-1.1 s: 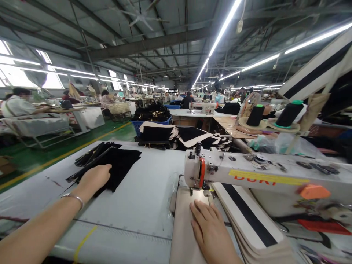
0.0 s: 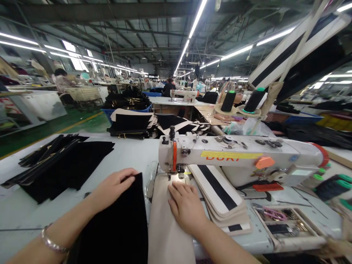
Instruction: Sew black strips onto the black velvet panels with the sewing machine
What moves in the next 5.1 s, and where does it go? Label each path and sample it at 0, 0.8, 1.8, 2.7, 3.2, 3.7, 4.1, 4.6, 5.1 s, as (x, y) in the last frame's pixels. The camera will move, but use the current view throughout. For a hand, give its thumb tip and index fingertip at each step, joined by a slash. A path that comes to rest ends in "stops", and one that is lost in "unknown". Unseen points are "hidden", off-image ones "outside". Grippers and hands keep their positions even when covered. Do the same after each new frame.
black velvet panel with zipper: (115, 227) (148, 224) (147, 225) (141, 226) (143, 220) (143, 207) (144, 198) (145, 192) (147, 178)
beige rounded panel: (169, 224) (181, 224) (181, 226) (181, 227) (181, 221) (179, 209) (180, 201) (178, 196) (178, 185)
left hand: (136, 178)/(140, 180) (165, 179)/(165, 182) (165, 192)/(170, 187) outside (163, 235)/(176, 215) (164, 208)/(175, 195) (157, 241)/(170, 237) (156, 236)/(170, 234) (156, 211)/(170, 211)

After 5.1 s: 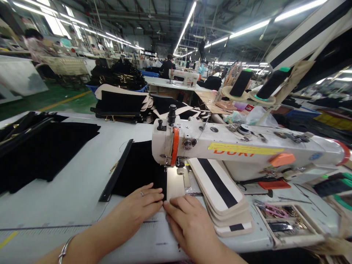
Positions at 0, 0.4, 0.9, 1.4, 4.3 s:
black velvet panel with zipper: (137, 170) (139, 159) (141, 148) (142, 145) (165, 103)
beige rounded panel: (175, 178) (174, 172) (174, 171) (175, 170) (179, 110)
left hand: (148, 208)/(164, 208) (151, 191)/(166, 190) (157, 175)/(166, 176) (157, 172)/(167, 173) (146, 170)/(149, 158)
right hand: (170, 215)/(163, 206) (168, 200)/(163, 189) (169, 188)/(166, 176) (169, 187)/(166, 174) (172, 191)/(166, 182)

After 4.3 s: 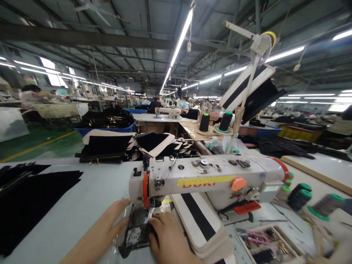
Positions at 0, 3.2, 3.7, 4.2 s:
black velvet panel with zipper: (30, 202) (30, 202) outside outside
beige rounded panel with black stripe: (198, 216) outside outside outside
left hand: (127, 218)/(130, 202) (145, 233)/(154, 222) (30, 229)/(30, 217) (41, 250)/(52, 244)

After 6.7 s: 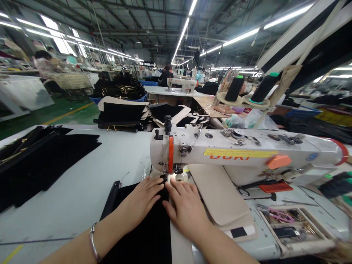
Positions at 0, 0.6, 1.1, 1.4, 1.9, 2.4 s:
black velvet panel with zipper: (140, 229) (131, 229) (126, 247) (128, 250) (132, 237) (135, 245)
beige rounded panel with black stripe: (180, 233) (177, 217) (178, 231) (177, 227) (177, 218) (179, 223)
left hand: (157, 197)/(165, 187) outside/(167, 241) outside (156, 220)/(170, 203) (160, 199)/(171, 188) (158, 178)/(165, 174)
right hand: (165, 202)/(165, 184) (167, 249)/(165, 224) outside/(165, 258) outside/(164, 251) (173, 253)/(164, 237) (175, 262)/(165, 241)

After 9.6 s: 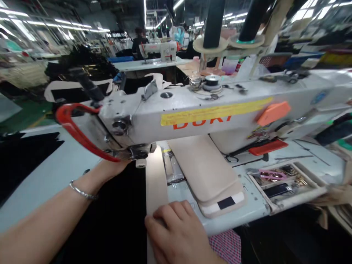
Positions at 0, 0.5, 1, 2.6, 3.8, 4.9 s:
black velvet panel with zipper: (113, 216) (94, 239) (87, 247) (94, 227) (93, 187) (99, 149)
beige rounded panel with black stripe: (157, 194) (154, 221) (151, 227) (151, 210) (145, 182) (147, 164)
right hand: (151, 232)/(147, 219) outside outside outside (142, 227)/(129, 219) (143, 189)/(139, 173)

